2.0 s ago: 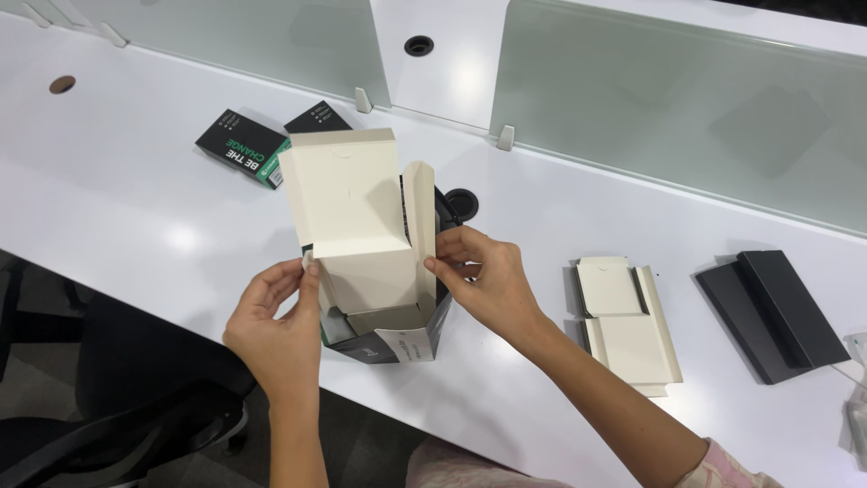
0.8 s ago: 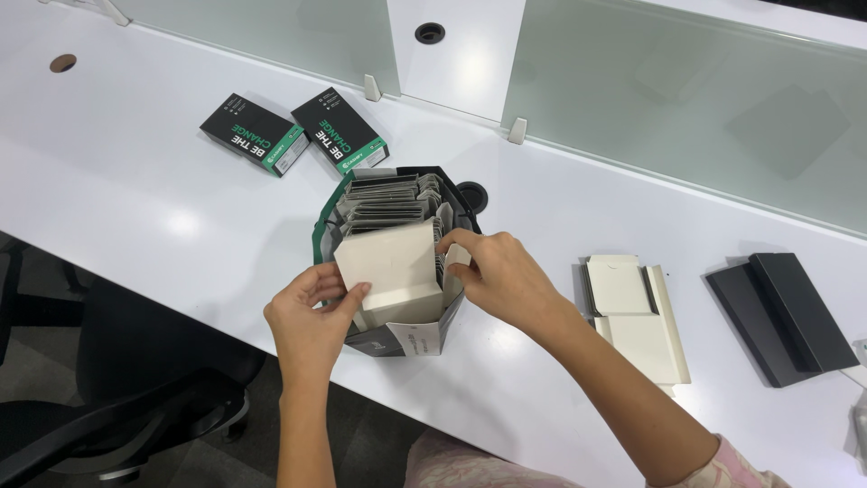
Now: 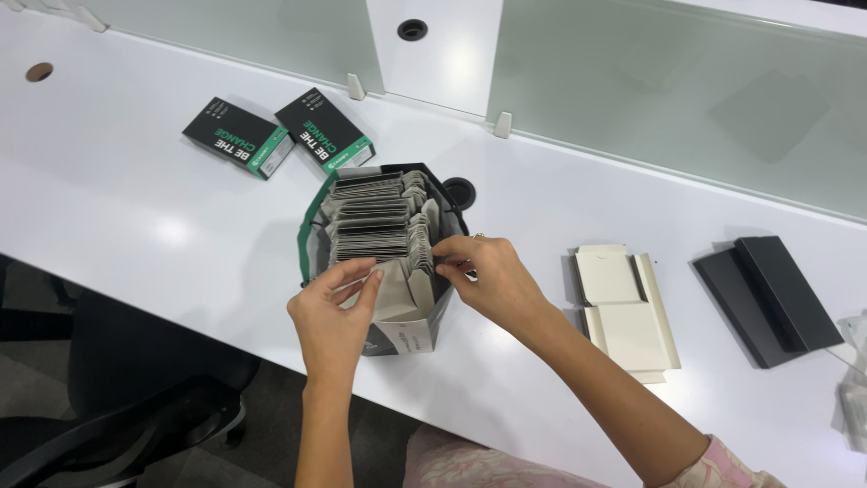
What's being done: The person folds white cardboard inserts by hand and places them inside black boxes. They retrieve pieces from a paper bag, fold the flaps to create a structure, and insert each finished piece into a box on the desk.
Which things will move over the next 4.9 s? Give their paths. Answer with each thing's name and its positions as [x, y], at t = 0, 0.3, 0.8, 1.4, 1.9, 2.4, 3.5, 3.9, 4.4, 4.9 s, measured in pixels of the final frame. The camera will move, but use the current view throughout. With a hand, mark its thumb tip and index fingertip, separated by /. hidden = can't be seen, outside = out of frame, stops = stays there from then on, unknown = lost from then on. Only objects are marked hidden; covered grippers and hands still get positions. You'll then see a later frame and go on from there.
flat white cardboard insert: [397, 291] [338, 280] [338, 280] [338, 280] [338, 280] [338, 280] hidden hidden hidden hidden
flat white cardboard insert: [623, 309] [623, 309] [623, 309] [597, 297] [598, 300] [608, 269] [356, 227] [347, 249] [357, 279] [366, 291]
left hand: [379, 274]/[372, 259] [445, 264]/[440, 251] [550, 289]/[542, 280] [557, 319]/[543, 313] [553, 321]/[546, 313] [557, 287]/[546, 278] [307, 269]/[289, 256] [311, 292]/[295, 279] [319, 299]/[309, 286] [341, 288]/[326, 259]
right hand: [443, 270]/[438, 251] [493, 262]/[490, 244] [606, 276]/[607, 262] [623, 313]/[628, 307] [631, 316]/[632, 309] [643, 284]/[647, 277] [434, 250]/[434, 232] [418, 268]/[421, 251] [422, 280]/[418, 250] [420, 283]/[413, 255]

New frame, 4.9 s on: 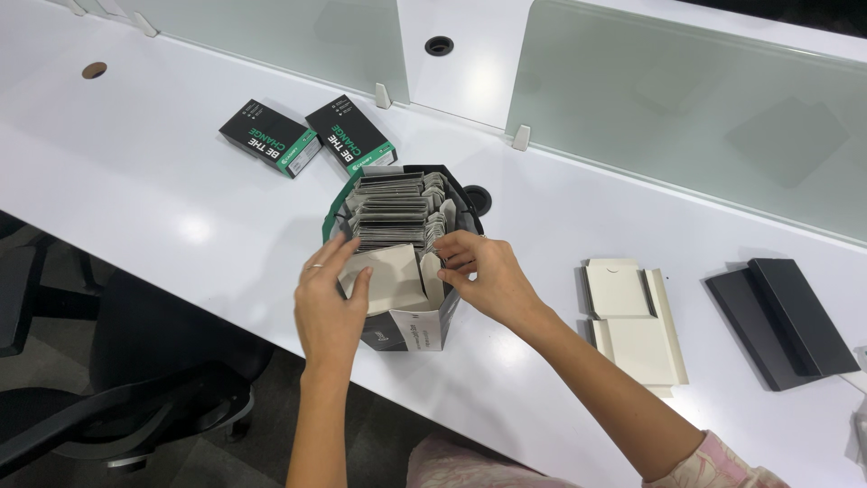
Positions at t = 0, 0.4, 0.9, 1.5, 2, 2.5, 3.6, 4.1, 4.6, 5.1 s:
flat white cardboard insert: [390, 278] [412, 287] [368, 267] [368, 267] [368, 267] [368, 267] [368, 267] [368, 267] hidden hidden
flat white cardboard insert: [631, 323] [631, 323] [631, 323] [631, 323] [609, 306] [609, 307] [612, 270] [553, 222] [439, 201] [376, 223]
left hand: [368, 272]/[356, 244] [396, 283]/[398, 269] [448, 257]/[442, 235] [562, 305]/[558, 296] [563, 325]/[551, 313] [557, 327]/[548, 315] [554, 296]/[546, 284] [493, 253]/[484, 241] [381, 241]/[366, 225] [328, 258]/[309, 245]
right hand: [442, 274]/[437, 248] [449, 275]/[444, 251] [488, 262]/[484, 246] [619, 295]/[621, 278] [640, 328]/[641, 320] [631, 333]/[638, 327] [641, 290]/[645, 287] [595, 246]/[595, 235] [511, 238]/[511, 221] [453, 250]/[452, 221]

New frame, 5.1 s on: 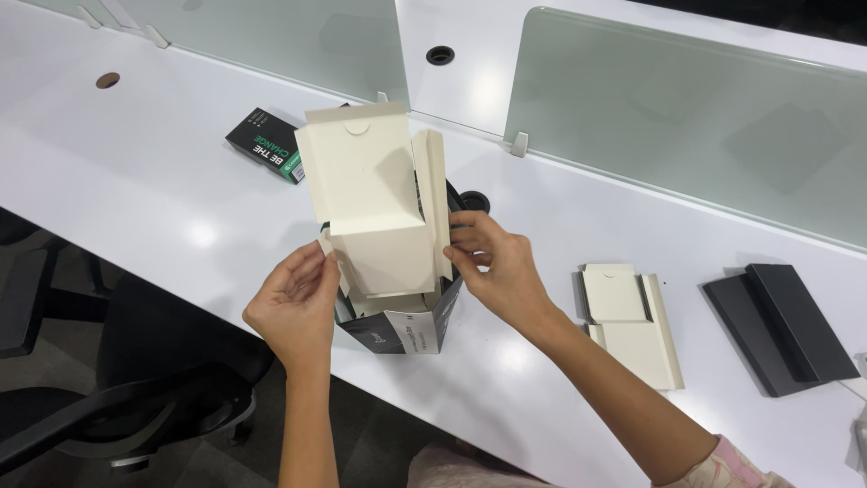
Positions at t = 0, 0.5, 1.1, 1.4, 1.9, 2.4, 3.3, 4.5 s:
flat white cardboard insert: [375, 221] [379, 252] [382, 275] [395, 281] [404, 281] [382, 262] stops
flat white cardboard insert: [627, 325] [627, 325] [627, 325] [627, 325] [627, 325] [627, 325] [594, 307] [606, 303]
left hand: [331, 256]/[313, 242] [339, 278]/[328, 263] [367, 294]/[332, 232] [375, 283]/[372, 253] [390, 277]/[385, 254] [496, 266]/[493, 249] [558, 325]/[542, 312] [562, 321]/[556, 309]
right hand: [450, 248]/[449, 221] [438, 273]/[435, 259] [431, 271]/[422, 243] [439, 272]/[430, 258] [447, 277]/[441, 268] [510, 273]/[505, 260] [636, 331]/[638, 325] [642, 330]/[645, 329]

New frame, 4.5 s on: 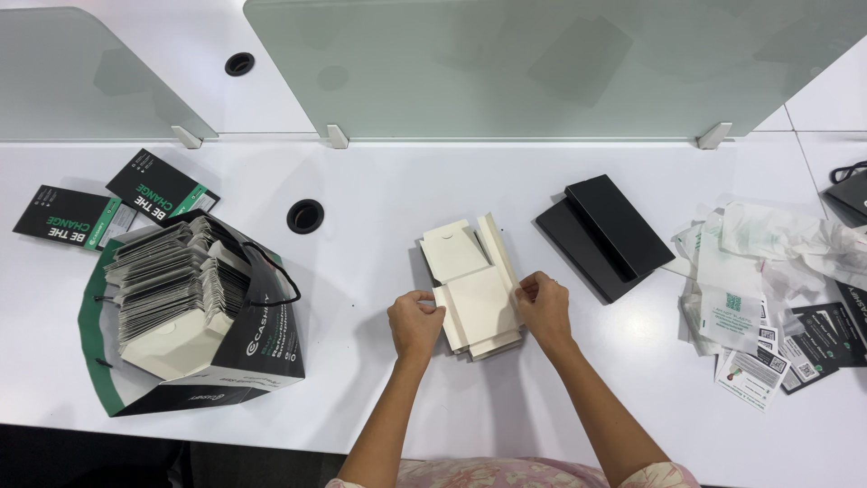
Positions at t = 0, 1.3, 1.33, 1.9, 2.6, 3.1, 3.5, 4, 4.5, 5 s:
flat white cardboard insert: [474, 279] [236, 255] [224, 258] [136, 321] [192, 359] [208, 349] [220, 350] [232, 346] [175, 356] [175, 356]
left hand: [441, 311]/[433, 300] [186, 318]/[167, 308] [175, 323]/[155, 314] [87, 377]/[68, 374] [151, 379]/[108, 358] [174, 360]/[152, 337] [195, 371]/[158, 336] [199, 359]/[175, 338] [231, 311]/[219, 297] [406, 300]/[400, 290]
right hand: [520, 291]/[523, 288] [330, 272]/[329, 255] [320, 277]/[319, 259] [219, 330]/[214, 308] [238, 342]/[217, 304] [245, 345]/[235, 338] [257, 331]/[245, 328] [248, 328]/[254, 322] [289, 292]/[299, 286] [459, 276]/[466, 263]

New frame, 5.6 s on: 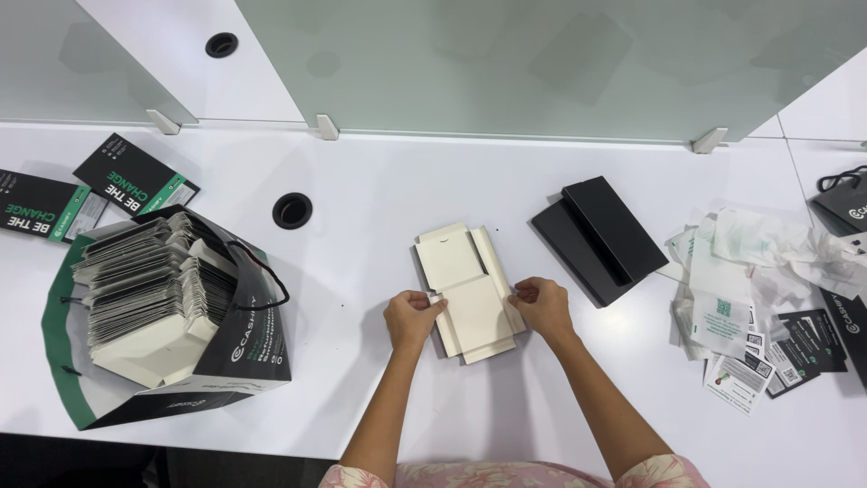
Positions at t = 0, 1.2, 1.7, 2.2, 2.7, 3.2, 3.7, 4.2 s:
flat white cardboard insert: [469, 286] [482, 283] [440, 255] [273, 250] [39, 330] [93, 357] [107, 377] [133, 381]
left hand: [444, 303]/[424, 300] [425, 302]/[421, 299] [414, 290]/[398, 279] [251, 289]/[236, 274] [51, 370]/[27, 362] [89, 399]/[70, 386] [109, 378]/[33, 355] [107, 382]/[83, 352]
right hand: [511, 300]/[519, 288] [532, 290]/[535, 281] [490, 268]/[498, 257] [364, 257]/[374, 247] [195, 314]/[201, 295] [197, 349]/[198, 320] [189, 353]/[172, 301] [200, 340]/[187, 323]

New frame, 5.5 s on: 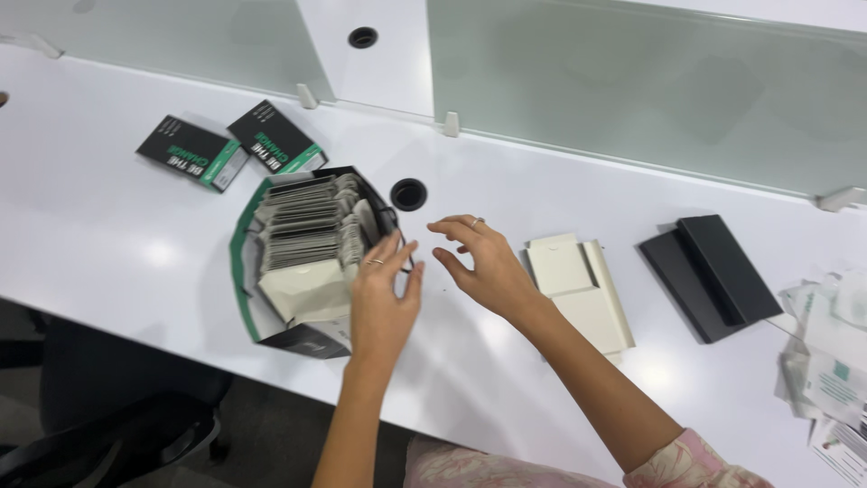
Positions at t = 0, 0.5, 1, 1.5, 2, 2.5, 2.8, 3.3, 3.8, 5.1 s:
flat white cardboard insert: [577, 294] [577, 294] [551, 292] [553, 289] [556, 285] [553, 247] [526, 214] [331, 230] [274, 259] [312, 291]
left hand: [421, 264]/[415, 245] [512, 277]/[505, 264] [519, 318]/[501, 299] [517, 313]/[506, 302] [516, 312]/[510, 298] [511, 273]/[504, 259] [478, 245]/[468, 229] [276, 262]/[257, 250] [241, 290]/[226, 282] [304, 293]/[285, 253]
right hand: [434, 252]/[428, 225] [576, 259]/[577, 238] [590, 309]/[594, 297] [593, 310]/[594, 304] [598, 304]/[600, 302] [597, 266]/[602, 256] [568, 241]/[570, 234] [411, 250]/[413, 239] [363, 266]/[362, 245] [363, 273]/[366, 254]

